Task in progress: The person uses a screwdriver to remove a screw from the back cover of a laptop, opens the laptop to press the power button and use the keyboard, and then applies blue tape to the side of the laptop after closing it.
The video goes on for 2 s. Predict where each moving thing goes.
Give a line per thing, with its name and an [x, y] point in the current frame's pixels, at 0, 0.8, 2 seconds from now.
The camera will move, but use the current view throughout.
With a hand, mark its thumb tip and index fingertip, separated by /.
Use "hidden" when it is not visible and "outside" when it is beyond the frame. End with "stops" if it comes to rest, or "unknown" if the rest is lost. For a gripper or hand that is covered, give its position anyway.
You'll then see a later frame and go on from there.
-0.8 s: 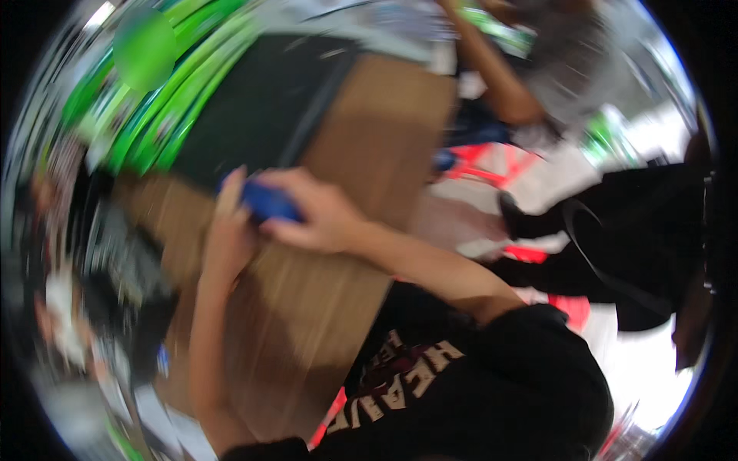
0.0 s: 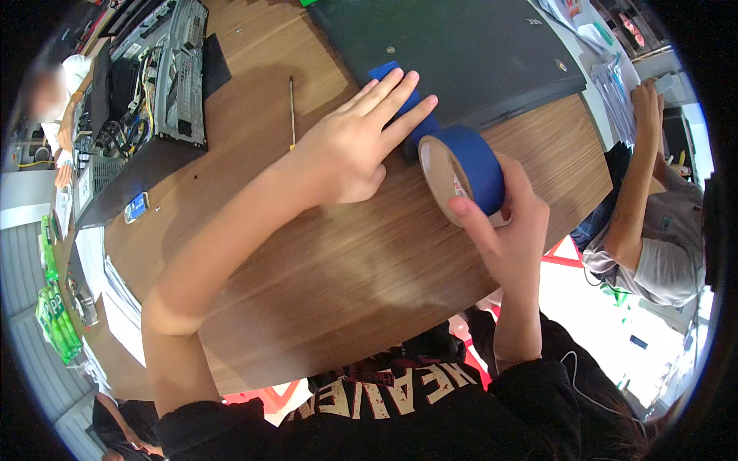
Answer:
roll of blue tape: [461, 174] [453, 196] [453, 196]
left hand: [371, 149]/[438, 101] [202, 280]/[182, 233] [103, 316]/[97, 310]
right hand: [445, 200]/[482, 160] [474, 318]/[543, 288] [273, 347]/[269, 342]

